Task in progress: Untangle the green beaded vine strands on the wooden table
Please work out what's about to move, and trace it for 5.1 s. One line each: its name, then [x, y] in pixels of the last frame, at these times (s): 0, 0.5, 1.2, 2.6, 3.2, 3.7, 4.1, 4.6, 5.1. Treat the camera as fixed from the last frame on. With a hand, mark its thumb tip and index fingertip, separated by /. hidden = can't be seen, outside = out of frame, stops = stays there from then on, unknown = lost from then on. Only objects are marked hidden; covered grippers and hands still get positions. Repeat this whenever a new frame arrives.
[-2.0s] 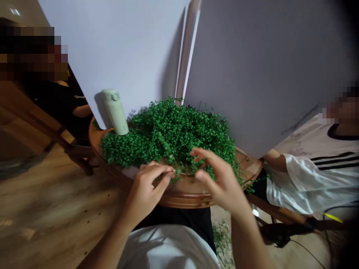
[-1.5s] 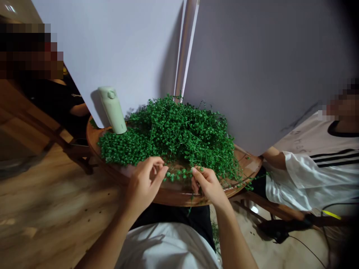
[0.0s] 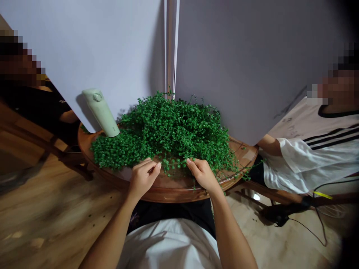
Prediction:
green beaded vine strand: [179, 164] [181, 164] [180, 165] [178, 168] [179, 168] [177, 174] [176, 171] [177, 172] [175, 176]
left hand: [157, 163]/[153, 175] [146, 154]/[146, 148] [162, 166]/[164, 172] [164, 168]/[161, 176] [146, 155]/[149, 151] [171, 179]/[171, 170] [163, 169]/[166, 172] [147, 156]/[146, 143] [170, 181]/[174, 167]
right hand: [188, 159]/[195, 173] [190, 158]/[192, 171] [187, 160]/[196, 173] [183, 166]/[191, 176] [188, 164]/[192, 175] [180, 170]/[187, 179] [179, 171]/[187, 180] [184, 169]/[192, 179] [178, 174]/[185, 182]

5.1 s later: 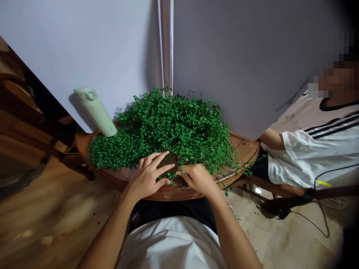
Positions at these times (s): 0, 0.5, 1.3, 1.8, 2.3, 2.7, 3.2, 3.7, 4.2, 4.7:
green beaded vine strand: [175, 175] [174, 174] [177, 173] [178, 170] [177, 172] [179, 169] [181, 167] [183, 168] [204, 165] [185, 168]
left hand: [170, 179]/[174, 166] [164, 171]/[170, 168] [170, 178]/[174, 165] [176, 176]/[179, 167] [171, 167]/[173, 170] [144, 152]/[149, 153] [165, 165]/[162, 156] [172, 170]/[169, 175] [166, 165]/[166, 172] [170, 172]/[171, 159]
right hand: [178, 172]/[185, 180] [182, 173]/[183, 181] [175, 174]/[182, 178] [178, 176]/[181, 179] [180, 173]/[184, 179] [183, 170]/[189, 179] [187, 163]/[188, 173] [190, 164]/[189, 173] [212, 157]/[203, 171] [188, 163]/[187, 173]

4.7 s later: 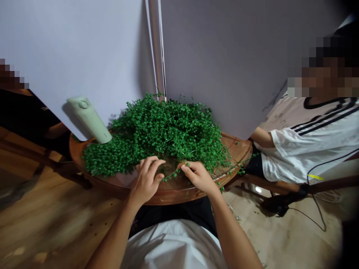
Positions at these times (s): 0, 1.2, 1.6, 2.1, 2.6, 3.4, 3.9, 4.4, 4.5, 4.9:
green beaded vine strand: [178, 170] [176, 176] [186, 167] [179, 168] [172, 170] [173, 169] [179, 162] [172, 170] [172, 170] [175, 166]
left hand: [163, 175]/[165, 162] [171, 183]/[167, 181] [156, 171]/[159, 172] [168, 176]/[163, 155] [171, 183]/[174, 159] [169, 171]/[171, 174] [154, 158]/[153, 150] [174, 172]/[174, 164] [172, 171]/[173, 168] [165, 170]/[167, 175]
right hand: [180, 165]/[181, 175] [176, 172]/[183, 182] [195, 158]/[195, 172] [183, 162]/[187, 174] [173, 166]/[175, 174] [174, 166]/[182, 178] [183, 158]/[186, 170] [172, 170]/[177, 177] [172, 170]/[177, 178] [179, 164]/[181, 174]

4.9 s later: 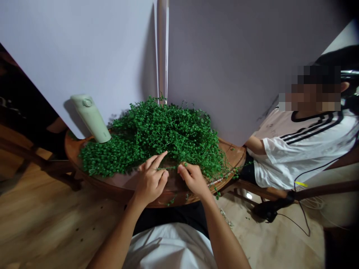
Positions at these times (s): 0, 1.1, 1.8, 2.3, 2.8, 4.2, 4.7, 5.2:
green beaded vine strand: [175, 168] [172, 172] [169, 172] [173, 170] [174, 169] [168, 176] [180, 174] [178, 168]
left hand: [166, 171]/[167, 177] [174, 173]/[171, 169] [163, 165]/[165, 170] [161, 164]/[162, 172] [161, 164]/[162, 172] [163, 165]/[162, 175] [144, 159]/[148, 169] [157, 162]/[153, 150]
right hand: [179, 166]/[181, 176] [173, 174]/[175, 181] [171, 173]/[170, 179] [176, 170]/[173, 177] [177, 169]/[175, 177] [169, 177]/[169, 183] [179, 169]/[180, 178] [182, 162]/[179, 168]

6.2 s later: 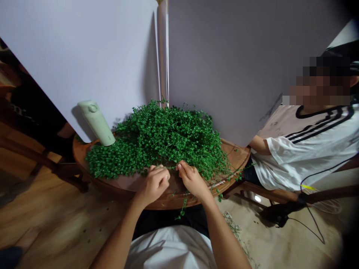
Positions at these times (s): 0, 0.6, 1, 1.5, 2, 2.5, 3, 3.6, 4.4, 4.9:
green beaded vine strand: [176, 167] [177, 168] [179, 171] [179, 170] [181, 173] [180, 165] [179, 165] [180, 164] [180, 167] [180, 167]
left hand: [166, 174]/[167, 184] [161, 169]/[159, 163] [180, 185]/[177, 181] [174, 178]/[174, 179] [179, 181]/[177, 178] [179, 179]/[177, 183] [148, 161]/[148, 161] [173, 177]/[170, 172] [179, 176]/[177, 177] [177, 175]/[177, 178]
right hand: [179, 166]/[179, 173] [181, 165]/[180, 173] [181, 165]/[181, 173] [182, 163]/[182, 171] [185, 160]/[184, 167] [184, 162]/[184, 169] [184, 161]/[183, 168] [186, 160]/[184, 166] [183, 163]/[184, 172] [184, 162]/[182, 169]

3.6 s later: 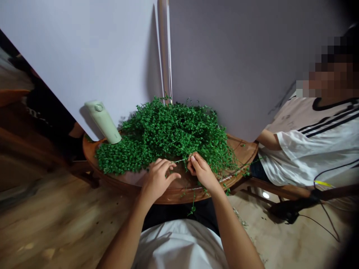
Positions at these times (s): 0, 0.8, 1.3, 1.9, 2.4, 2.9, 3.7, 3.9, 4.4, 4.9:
green beaded vine strand: [185, 160] [185, 163] [185, 164] [185, 165] [181, 167] [181, 167] [188, 162] [189, 159] [186, 158] [185, 159]
left hand: [178, 173]/[174, 168] [184, 172]/[182, 173] [182, 171]/[181, 174] [181, 169]/[183, 169] [180, 168]/[180, 170] [179, 169]/[176, 173] [184, 173]/[183, 169] [191, 183]/[189, 176] [188, 181]/[186, 182] [190, 179]/[189, 181]
right hand: [190, 157]/[188, 163] [187, 159]/[188, 168] [188, 158]/[187, 165] [188, 160]/[185, 166] [184, 165]/[182, 171] [185, 165]/[180, 170] [192, 157]/[187, 160] [193, 156]/[188, 160] [189, 157]/[186, 158] [189, 157]/[186, 160]

